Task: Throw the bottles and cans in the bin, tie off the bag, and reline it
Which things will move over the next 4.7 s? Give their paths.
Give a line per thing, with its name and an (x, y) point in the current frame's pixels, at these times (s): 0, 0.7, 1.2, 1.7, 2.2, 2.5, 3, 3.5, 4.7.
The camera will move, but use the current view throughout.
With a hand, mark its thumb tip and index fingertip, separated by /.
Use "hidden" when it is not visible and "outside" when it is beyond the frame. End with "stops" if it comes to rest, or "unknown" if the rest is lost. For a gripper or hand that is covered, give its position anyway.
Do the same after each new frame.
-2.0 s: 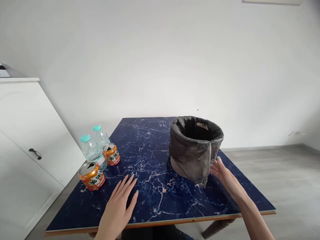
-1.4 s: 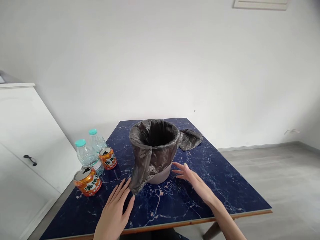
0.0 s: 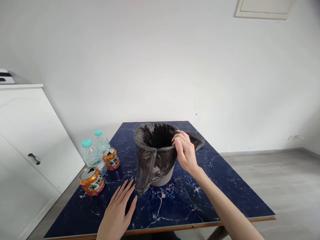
clear bottle with teal cap: (103, 145) (103, 145) (103, 145) (103, 145) (103, 145) (103, 145) (103, 145) (107, 141) (162, 127)
left hand: (135, 200)/(137, 184) (136, 200)/(137, 184) (136, 199)/(136, 184) (135, 200)/(136, 184) (127, 195)/(132, 186) (94, 160)/(94, 152) (106, 133)/(99, 127) (103, 132)/(101, 129) (155, 117)/(155, 111)
right hand: (178, 141)/(174, 149) (178, 140)/(175, 149) (178, 140)/(175, 150) (178, 140)/(175, 150) (178, 140)/(173, 150) (184, 137)/(179, 128) (178, 112)/(172, 115) (165, 124)/(162, 120) (167, 124)/(162, 123)

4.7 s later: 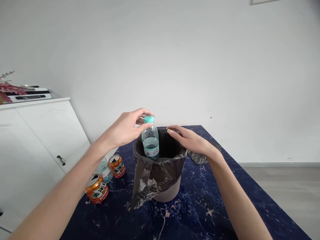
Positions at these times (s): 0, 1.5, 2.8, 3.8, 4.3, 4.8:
clear bottle with teal cap: (150, 140) (156, 147) hidden hidden hidden hidden
clear bottle with teal cap: (103, 170) (103, 170) (103, 170) (80, 127) (163, 142) (166, 153)
left hand: (152, 125)/(154, 118) (158, 137)/(157, 132) (152, 186)/(128, 142) (73, 126)/(43, 106) (168, 135)/(165, 121) (171, 155)/(178, 142)
right hand: (168, 132)/(164, 130) (169, 131)/(166, 128) (164, 140)/(160, 135) (164, 138)/(161, 134) (169, 132)/(165, 128) (171, 130)/(167, 129)

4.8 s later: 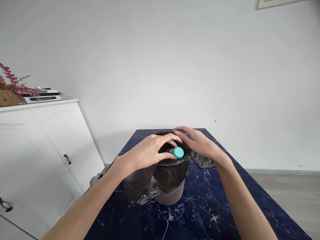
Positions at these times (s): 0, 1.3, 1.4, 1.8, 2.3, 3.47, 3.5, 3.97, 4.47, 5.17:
black bin liner bag: (160, 168) (160, 168) (160, 168) (160, 168) (160, 168) (160, 168) (160, 168) (160, 168) (160, 167) (162, 152)
orange soda can: hidden (114, 137) (120, 128) (155, 153) (153, 158) stops
orange soda can: (98, 183) (98, 183) (98, 183) (98, 183) (98, 183) (164, 132) (165, 133) (161, 145) stops
left hand: (176, 156)/(183, 144) (116, 140)/(106, 126) (121, 133)/(105, 113) (161, 151)/(163, 127) (114, 178)/(107, 161) (165, 141)/(168, 123) (166, 142)/(170, 124) (155, 132)/(151, 121) (130, 149)/(139, 158) (128, 130)/(128, 123)
right hand: (176, 132)/(172, 131) (174, 136)/(169, 134) (174, 136)/(169, 134) (175, 136)/(170, 134) (175, 136)/(170, 134) (177, 134)/(174, 128) (178, 134)/(174, 128) (182, 128)/(179, 126) (180, 132)/(173, 135) (193, 122)/(199, 114)

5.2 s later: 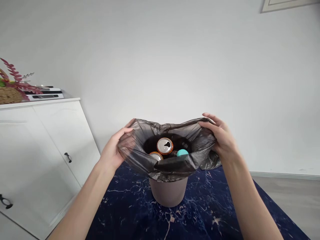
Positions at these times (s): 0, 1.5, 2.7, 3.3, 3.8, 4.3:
black bin liner bag: (167, 151) (168, 144) (165, 147) (165, 149) (162, 144) (163, 137)
left hand: (133, 130)/(132, 123) (142, 141)/(144, 132) (162, 121)/(161, 136) (164, 131)/(158, 147) (149, 109)/(149, 117) (141, 103)/(138, 104)
right hand: (197, 122)/(203, 115) (198, 145)/(183, 130) (170, 119)/(178, 125) (170, 112)/(175, 121) (178, 111)/(179, 114) (179, 94)/(182, 99)

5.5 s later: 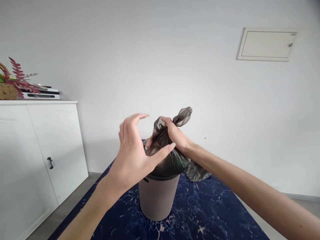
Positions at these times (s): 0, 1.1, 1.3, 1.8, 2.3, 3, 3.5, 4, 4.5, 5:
black bin liner bag: (166, 151) (164, 151) (163, 150) (163, 151) (164, 153) (166, 157) (165, 155) (164, 157) (161, 156) (159, 158)
left hand: (171, 144)/(153, 116) (156, 131)/(154, 138) (149, 127)/(148, 135) (146, 128)/(146, 138) (154, 134)/(154, 145) (160, 140)/(163, 154) (162, 141)/(162, 151) (165, 143)/(164, 152) (158, 135)/(159, 139) (155, 136)/(158, 139)

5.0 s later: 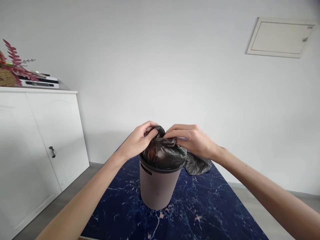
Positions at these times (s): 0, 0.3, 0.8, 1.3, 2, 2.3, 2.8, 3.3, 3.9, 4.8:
gray plastic waste bin: (159, 179) (159, 179) (159, 179) (159, 179) (159, 179) (159, 179) (159, 179) (159, 179) (161, 174) (149, 162)
black bin liner bag: (163, 151) (164, 152) (163, 151) (163, 155) (162, 157) (162, 157) (161, 159) (161, 154) (235, 118) (223, 187)
left hand: (160, 129)/(162, 132) (162, 130)/(162, 126) (167, 123)/(167, 127) (160, 131)/(157, 137) (152, 131)/(151, 136) (160, 132)/(155, 138) (157, 138)/(151, 144) (156, 138)/(152, 127) (168, 176)/(161, 167) (158, 159)/(153, 157)
right hand: (175, 137)/(163, 142) (175, 131)/(164, 132) (171, 131)/(160, 129) (170, 140)/(161, 144) (170, 153)/(167, 156) (165, 142)/(165, 149) (169, 152)/(173, 158) (158, 145)/(158, 146) (268, 96)/(260, 95) (224, 184)/(227, 184)

